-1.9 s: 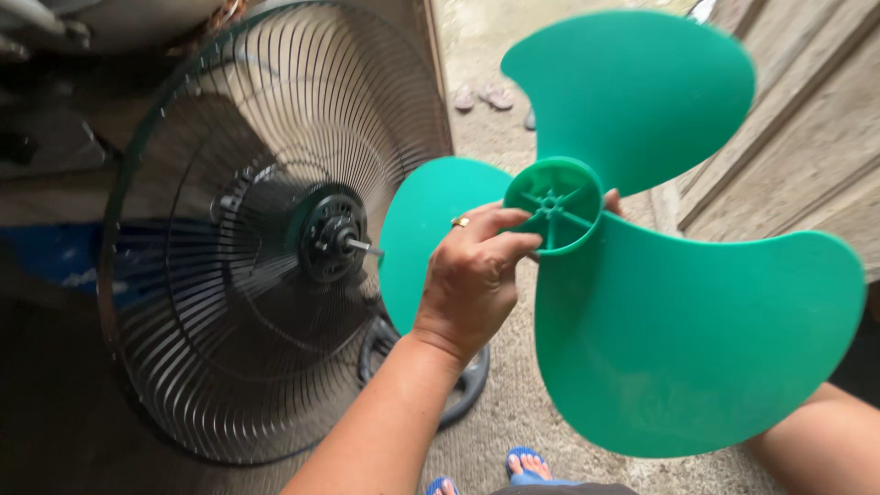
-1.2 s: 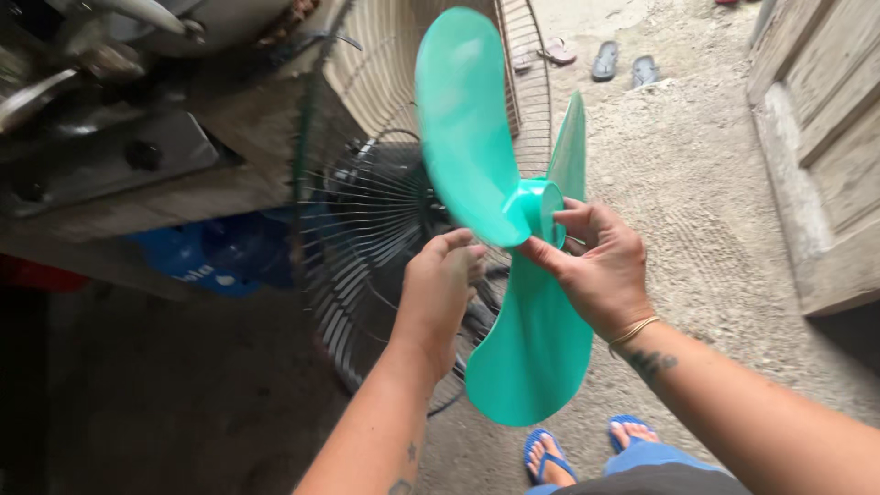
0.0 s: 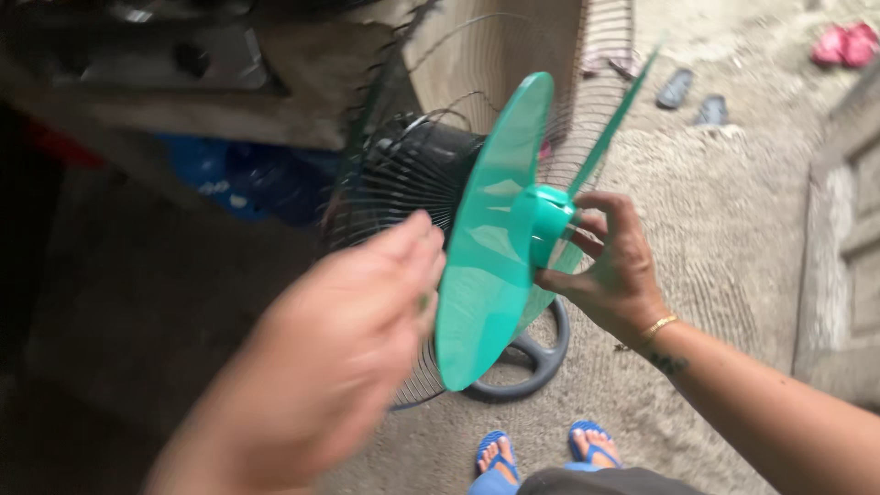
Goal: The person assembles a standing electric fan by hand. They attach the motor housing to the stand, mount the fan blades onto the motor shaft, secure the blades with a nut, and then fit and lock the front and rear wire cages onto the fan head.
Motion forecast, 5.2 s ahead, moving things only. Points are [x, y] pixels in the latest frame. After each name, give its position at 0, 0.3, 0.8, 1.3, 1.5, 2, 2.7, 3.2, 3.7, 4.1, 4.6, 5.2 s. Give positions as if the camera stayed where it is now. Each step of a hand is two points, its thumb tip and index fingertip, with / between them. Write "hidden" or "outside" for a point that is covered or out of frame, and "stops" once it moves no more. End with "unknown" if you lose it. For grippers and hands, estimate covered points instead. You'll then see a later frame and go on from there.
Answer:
green three-blade fan propeller: [539, 227] [537, 233] [544, 240] [525, 227] [527, 226] [528, 213] [486, 181] stops
left hand: [401, 291]/[428, 236] [213, 87]/[265, 111] [414, 147]/[413, 142] [423, 155]/[421, 150] [426, 152]/[421, 150] [407, 146]/[407, 155] [294, 310]/[294, 304] outside outside outside outside outside
right hand: [535, 276]/[574, 203] [531, 285]/[569, 207] [540, 284]/[570, 208] [528, 275]/[557, 196] [522, 276]/[553, 194] [516, 260]/[563, 186] [521, 308]/[547, 251] [453, 493]/[437, 443] outside outside outside outside

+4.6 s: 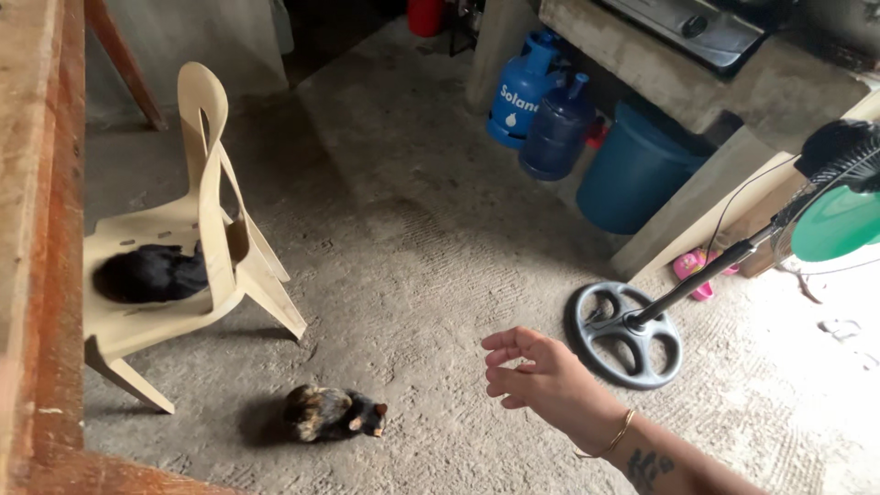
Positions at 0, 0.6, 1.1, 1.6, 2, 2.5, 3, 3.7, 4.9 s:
green three-blade fan propeller: [850, 220] [850, 220] [850, 220] [850, 220] [878, 224] [879, 228] outside [878, 226] [870, 224]
black round blade nut: hidden [750, 317] outside outside outside outside outside outside outside
left hand: [126, 334]/[84, 300] [753, 328]/[766, 250] outside outside/[869, 185] outside outside outside outside outside
right hand: [492, 372]/[484, 351] [767, 306]/[730, 304] outside outside outside outside outside outside outside

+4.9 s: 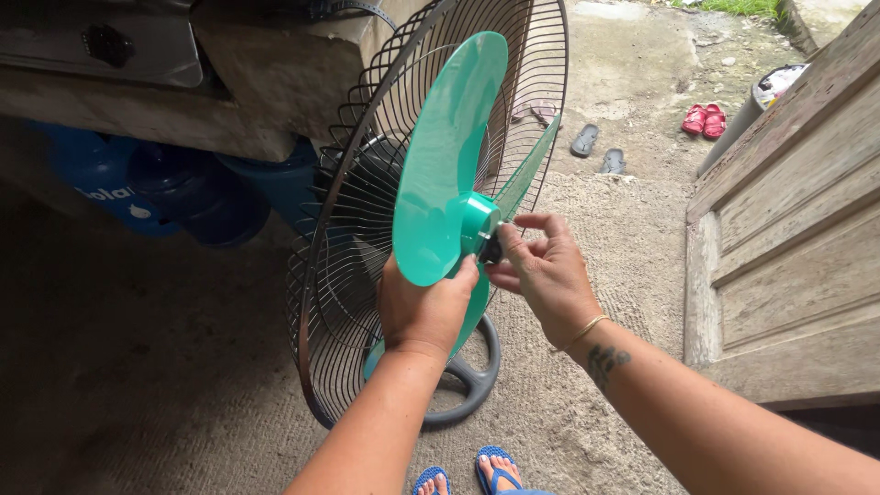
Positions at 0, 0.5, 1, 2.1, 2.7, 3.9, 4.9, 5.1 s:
right hand: [502, 237]/[510, 224] [492, 239]/[507, 226] [491, 245]/[502, 227] [495, 248]/[497, 245] [500, 236]/[507, 240] [501, 270]/[513, 241] [507, 270]/[505, 245] [504, 274]/[510, 237]

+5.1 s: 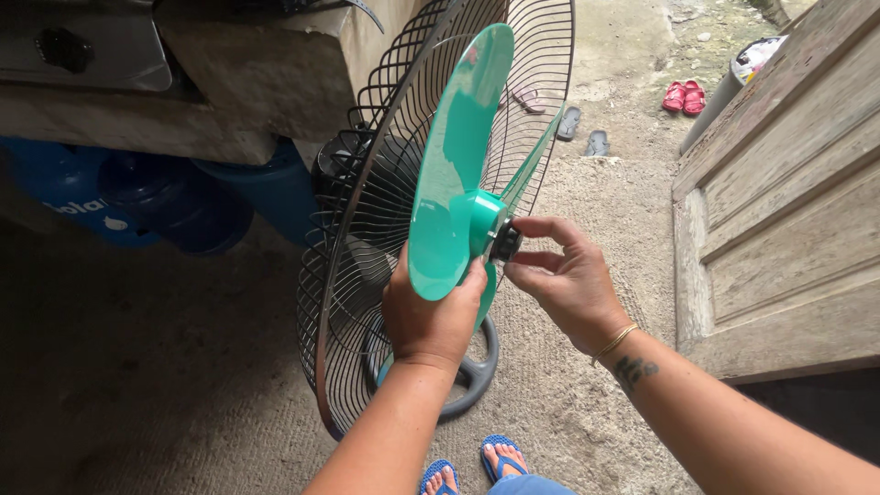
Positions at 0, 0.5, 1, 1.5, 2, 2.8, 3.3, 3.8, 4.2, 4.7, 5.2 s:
left hand: [480, 260]/[447, 244] [481, 261]/[451, 247] [482, 261]/[449, 247] [481, 261]/[447, 246] [481, 258]/[451, 253] [480, 258]/[452, 254] [482, 258]/[451, 253] [482, 262]/[453, 260] [484, 259]/[454, 259] [485, 244]/[472, 255] [485, 240]/[463, 248]
right hand: [508, 269]/[511, 230] [504, 269]/[522, 229] [508, 246]/[514, 229] [509, 251]/[510, 227] [524, 242]/[515, 227] [551, 249]/[558, 185] [543, 247]/[561, 186] [515, 222]/[502, 246] [500, 251]/[517, 233] [522, 215]/[507, 237] [525, 218]/[521, 245]

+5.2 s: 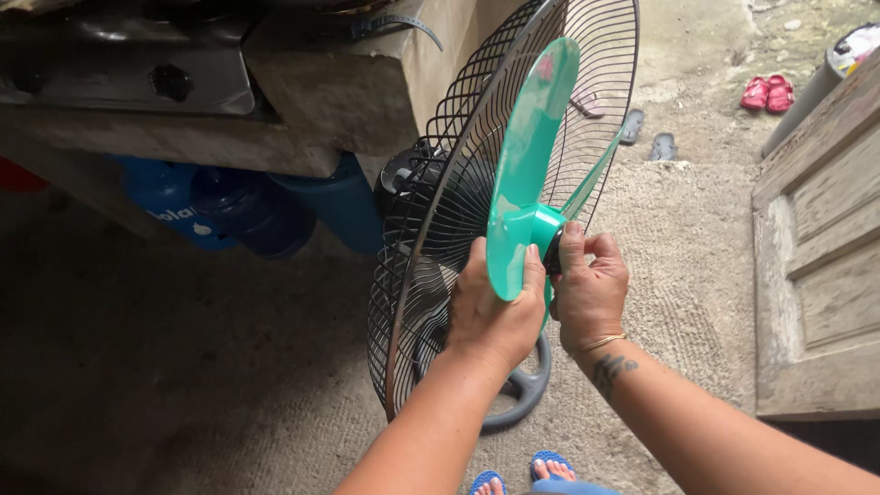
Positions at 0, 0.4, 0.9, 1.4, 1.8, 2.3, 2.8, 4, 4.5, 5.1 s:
green three-blade fan propeller: [539, 231] [535, 230] [546, 227] [548, 236] [544, 242] [546, 241] [548, 241] [513, 223] stops
black round blade nut: [555, 252] [557, 247] [563, 237] [569, 249] [561, 251] [565, 250] [569, 255] [536, 240] stops
left hand: [532, 248]/[509, 255] [532, 251]/[513, 252] [541, 246]/[521, 253] [543, 254]/[532, 255] [540, 259]/[534, 267] [542, 256]/[528, 256] [540, 259]/[530, 259] [527, 381]/[521, 375] outside/[542, 465] outside
right hand: [574, 227]/[569, 254] [584, 218]/[562, 255] [587, 219]/[573, 233] [587, 226]/[580, 240] [589, 219]/[569, 247] [594, 226]/[580, 242] [590, 224]/[582, 242] [590, 347]/[573, 342] [584, 405]/[569, 405] outside

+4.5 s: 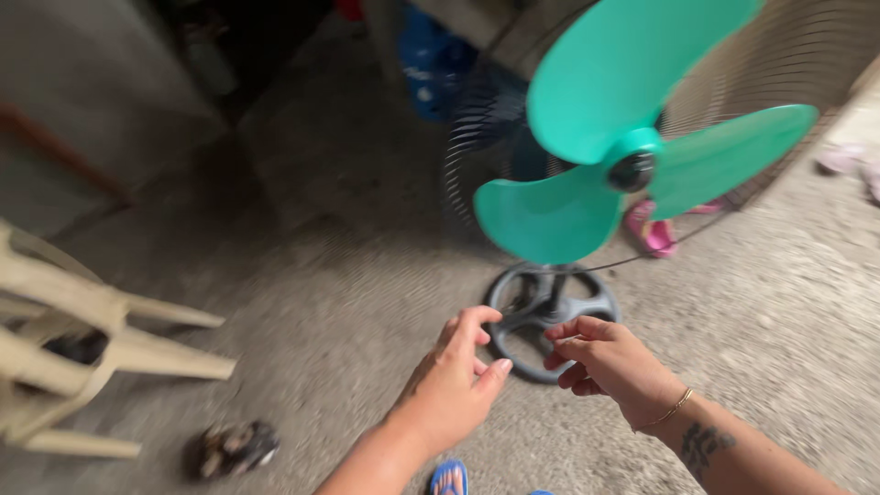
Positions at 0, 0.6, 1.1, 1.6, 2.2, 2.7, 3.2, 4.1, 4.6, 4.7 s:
left hand: [502, 363]/[489, 324] outside outside outside outside outside outside outside outside [214, 476]/outside
right hand: [561, 345]/[552, 342] outside/[248, 482] outside outside outside outside outside outside outside outside

